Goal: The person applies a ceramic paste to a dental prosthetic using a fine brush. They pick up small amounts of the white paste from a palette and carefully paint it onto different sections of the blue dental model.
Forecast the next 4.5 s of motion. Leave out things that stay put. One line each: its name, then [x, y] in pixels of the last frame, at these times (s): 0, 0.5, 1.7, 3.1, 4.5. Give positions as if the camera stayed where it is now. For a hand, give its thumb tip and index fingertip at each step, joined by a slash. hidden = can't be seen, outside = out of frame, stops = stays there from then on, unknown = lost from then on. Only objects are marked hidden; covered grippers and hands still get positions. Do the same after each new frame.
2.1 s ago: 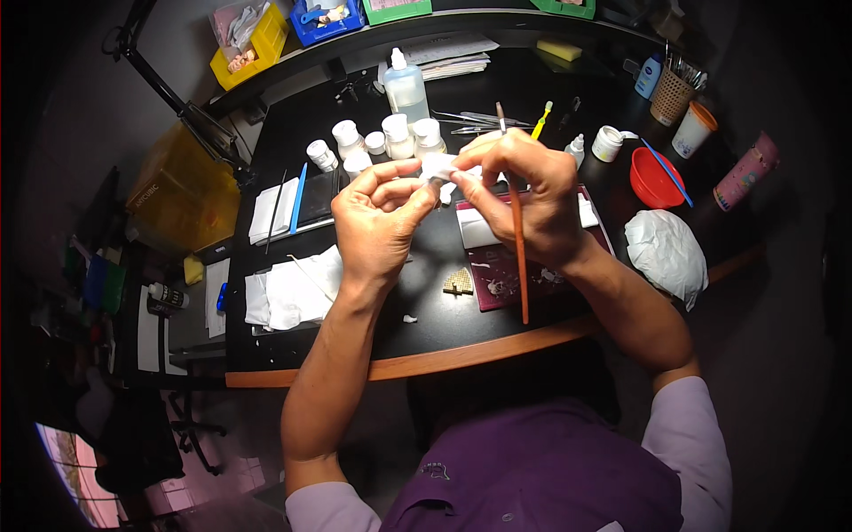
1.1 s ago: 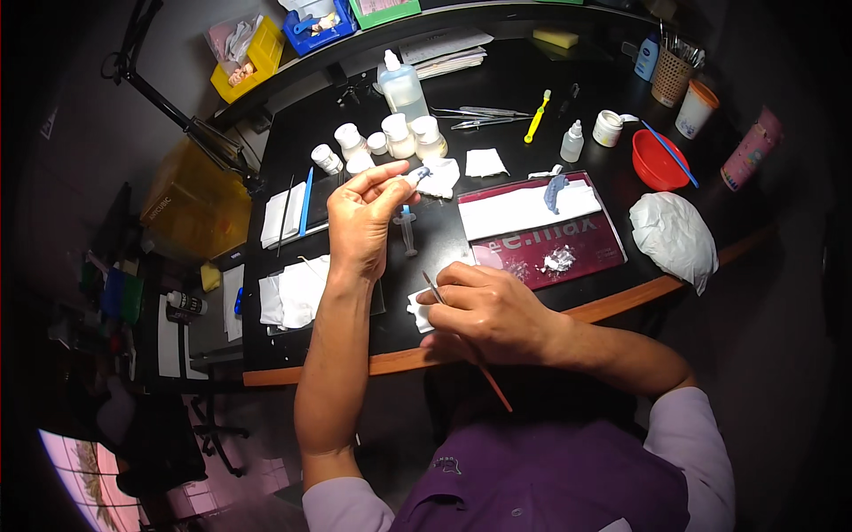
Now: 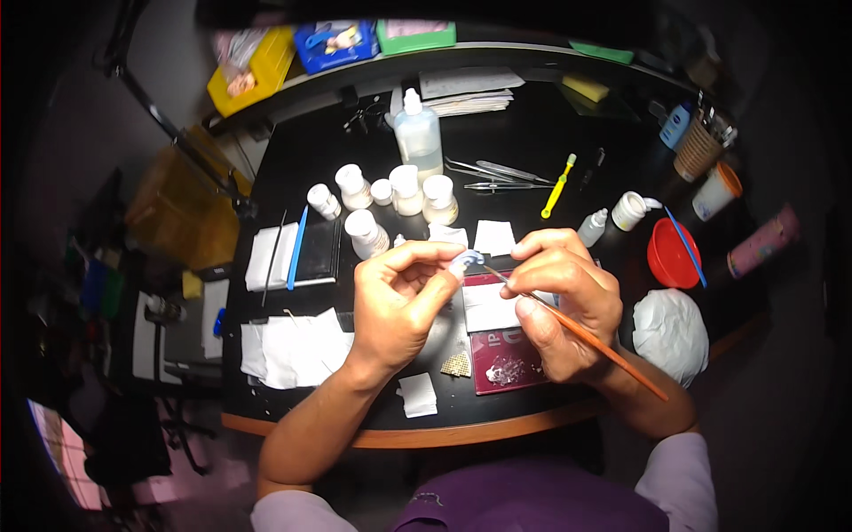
fine brush with orange wooden handle: [572, 326] [529, 362] [572, 346] [563, 356] [567, 355]
blue dental arch model: [467, 259] [485, 261] [495, 284] [505, 282] [505, 285]
small ceramic dental crown: [457, 269] [481, 273] [498, 289] [502, 291] [506, 292]
left hand: [458, 273]/[459, 249] [475, 276]/[483, 258] [495, 302]/[493, 273] [501, 304]/[502, 273] [500, 304]/[505, 275]
right hand: [523, 307]/[520, 293] [492, 342]/[487, 331] [531, 325]/[536, 309] [523, 324]/[525, 312] [526, 317]/[527, 309]

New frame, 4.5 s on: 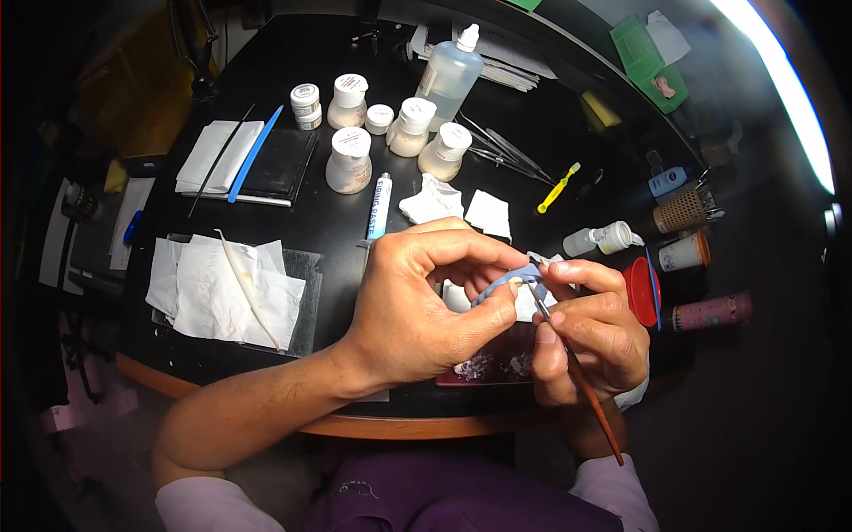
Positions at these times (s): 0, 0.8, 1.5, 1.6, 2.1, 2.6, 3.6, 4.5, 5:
fine brush with orange wooden handle: [579, 372] [571, 358] [565, 360] stops
blue dental arch model: [516, 275] [508, 251] [506, 257] [503, 260] [503, 262] [501, 268] [499, 269] [503, 266] [512, 262]
small ceramic dental crown: [515, 283] [502, 259] [503, 266] [502, 268] [502, 269] hidden hidden [504, 274] [504, 271]
left hand: [505, 295]/[519, 264] [497, 272]/[504, 244] [491, 278]/[505, 248] [489, 278]/[506, 250] [493, 281]/[507, 250] [495, 282]/[498, 258] [493, 284]/[502, 255] [498, 286]/[504, 255] [498, 279]/[504, 257]
right hand: [535, 319]/[550, 313] [529, 303]/[545, 301] [520, 305]/[535, 302] [519, 308]/[532, 305] [517, 309]/[533, 306] [516, 310]/[532, 312] [515, 309]/[528, 310] [520, 311]/[533, 311] [519, 306]/[532, 303]

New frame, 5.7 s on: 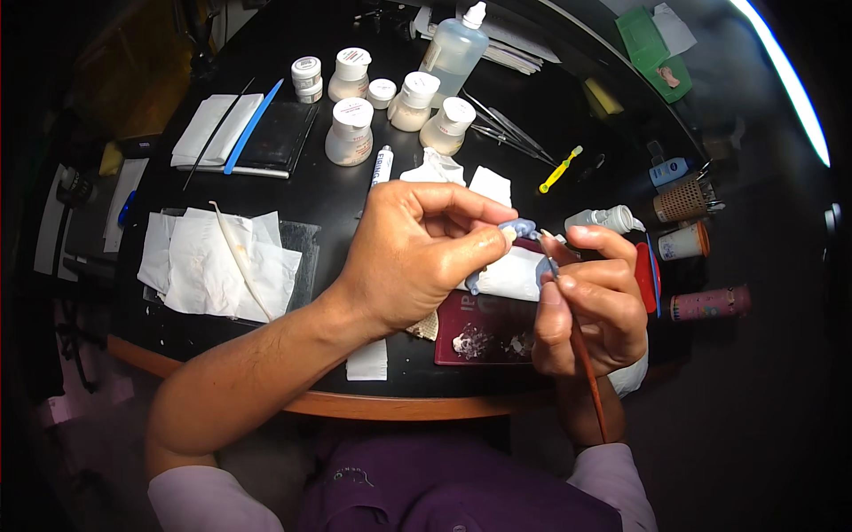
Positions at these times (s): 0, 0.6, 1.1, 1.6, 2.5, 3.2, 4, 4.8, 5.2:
fine brush with orange wooden handle: [579, 340] [415, 397] [565, 331] [539, 317] [580, 311] [447, 397] [531, 333] [587, 306] [581, 309]
blue dental arch model: [519, 227] [484, 137] [500, 185] [503, 200] [509, 226] [489, 175] [490, 197] [503, 224] [506, 242]
small white tissue piece: [367, 360] [364, 350] [535, 239] [511, 230] [560, 219] [375, 342] stops
small ceramic dental crown: [509, 234] [475, 141] [488, 191] [493, 206] [501, 231] [478, 181] [484, 195] [497, 224] [499, 242]
left hand: [500, 239]/[508, 222] [465, 150]/[472, 129] [486, 201]/[493, 175] [496, 259]/[507, 222] [497, 241]/[487, 158] [475, 189]/[477, 159] [468, 190]/[490, 183] [483, 221]/[510, 217] [486, 232]/[508, 242]
right hand: [544, 282]/[563, 276] [390, 384]/[379, 364] [523, 273]/[542, 264] [518, 258]/[521, 248] [549, 249]/[569, 247] [410, 377]/[405, 367] [486, 304]/[516, 294] [529, 255]/[559, 234] [521, 251]/[543, 246]

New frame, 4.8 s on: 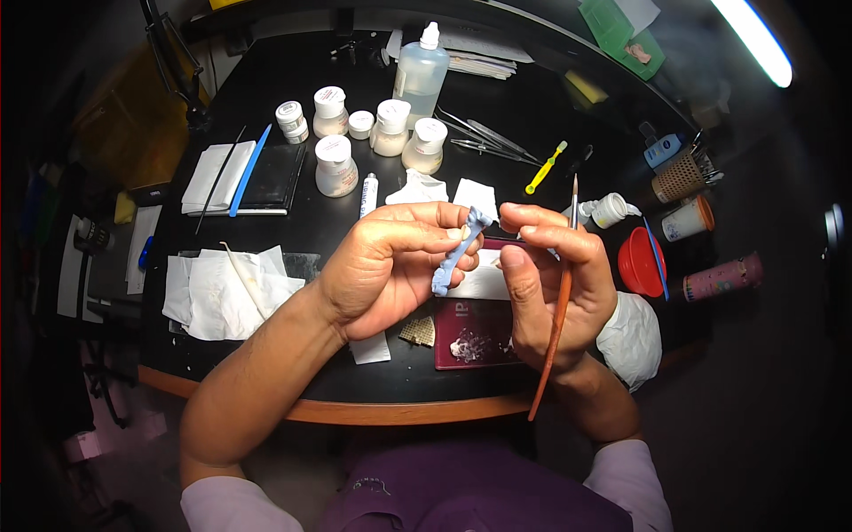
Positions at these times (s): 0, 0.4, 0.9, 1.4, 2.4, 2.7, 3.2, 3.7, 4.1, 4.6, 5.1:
blue dental arch model: [470, 231] [476, 248] [480, 253] [488, 254] [500, 252] stops
small ceramic dental crown: [465, 233] [470, 248] [477, 251] [483, 254] [492, 257] [491, 259] [492, 259] [492, 263] [490, 264] [490, 252] [492, 250]
left hand: [447, 232]/[478, 223] [454, 242]/[481, 247] [463, 244]/[475, 250] [473, 249]/[471, 259] [483, 259]/[487, 258] [486, 265]/[486, 260] [484, 264]/[484, 263] [485, 274]/[486, 266] [484, 272]/[482, 269] [480, 268]/[482, 257] [482, 264]/[484, 253]
right hand: [499, 257]/[523, 232] [493, 254]/[511, 246] [495, 254]/[518, 252] [501, 259]/[527, 258] [507, 264]/[537, 255] [504, 268]/[535, 259] [503, 266]/[535, 257] [506, 270]/[537, 269] [505, 269]/[532, 266] [503, 270]/[535, 259] [505, 267]/[537, 256]

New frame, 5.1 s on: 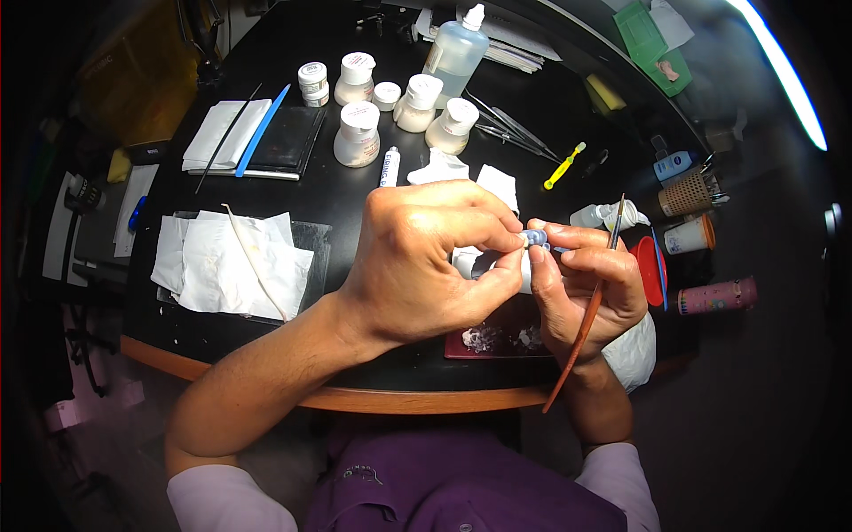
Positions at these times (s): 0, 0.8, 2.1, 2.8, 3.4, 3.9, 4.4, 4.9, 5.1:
fine brush with orange wooden handle: [594, 303] [596, 301] [594, 289] [532, 221] [510, 229] [510, 227] [511, 226] [527, 225] [619, 258]
blue dental arch model: [534, 239] [517, 239] [523, 232] [507, 237] [499, 241] [499, 243] [498, 242] [500, 242] [489, 243]
small ceramic dental crown: [523, 239] hidden [513, 239] [506, 228] [498, 229] [500, 225] [497, 228] [499, 226] [490, 230]
left hand: [511, 252]/[515, 241] [513, 258]/[513, 233] [509, 248]/[508, 234] [494, 230]/[498, 228] [489, 229]/[489, 225] [490, 232]/[488, 226] [491, 235]/[488, 228] [485, 230]/[491, 227] [467, 226]/[492, 225]
right hand: [530, 258]/[566, 250] [534, 245]/[568, 242] [537, 242]/[568, 223] [547, 241]/[560, 210] [542, 243]/[552, 205] unknown

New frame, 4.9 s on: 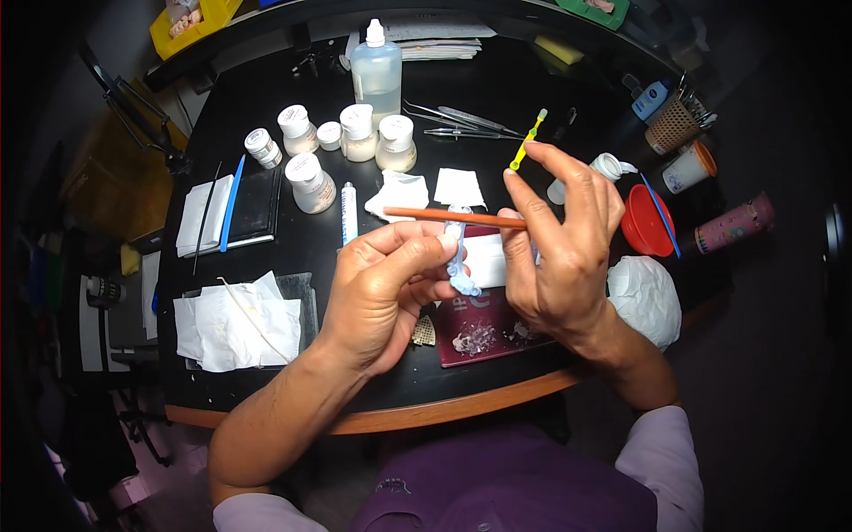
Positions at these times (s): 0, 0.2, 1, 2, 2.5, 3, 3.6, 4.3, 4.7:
fine brush with orange wooden handle: [486, 219] [588, 227] [562, 270] [568, 286] [569, 282] [571, 276] [580, 273] [584, 283] [578, 287]
blue dental arch model: [458, 247] [442, 252] [475, 254] [484, 251] [484, 254] [484, 253] [488, 243] [486, 246] [483, 254]
small ceramic dental crown: [453, 231] [439, 240] [461, 261] [476, 260] [472, 259] [472, 255] [460, 235] [445, 227] [449, 224]
left hand: [435, 241]/[448, 234] [412, 244]/[443, 233] [454, 264]/[465, 254] [462, 272]/[463, 252] [460, 270]/[461, 250] [460, 268]/[458, 247] [446, 246]/[463, 239] [432, 230]/[456, 231] [440, 230]/[447, 233]
right hand: [512, 227]/[516, 180] [530, 211]/[538, 163] [498, 245]/[491, 221] [500, 269]/[509, 243] [496, 263]/[503, 233] [497, 259]/[503, 227] [503, 250]/[511, 216] [510, 252]/[517, 222] [511, 254]/[511, 228]

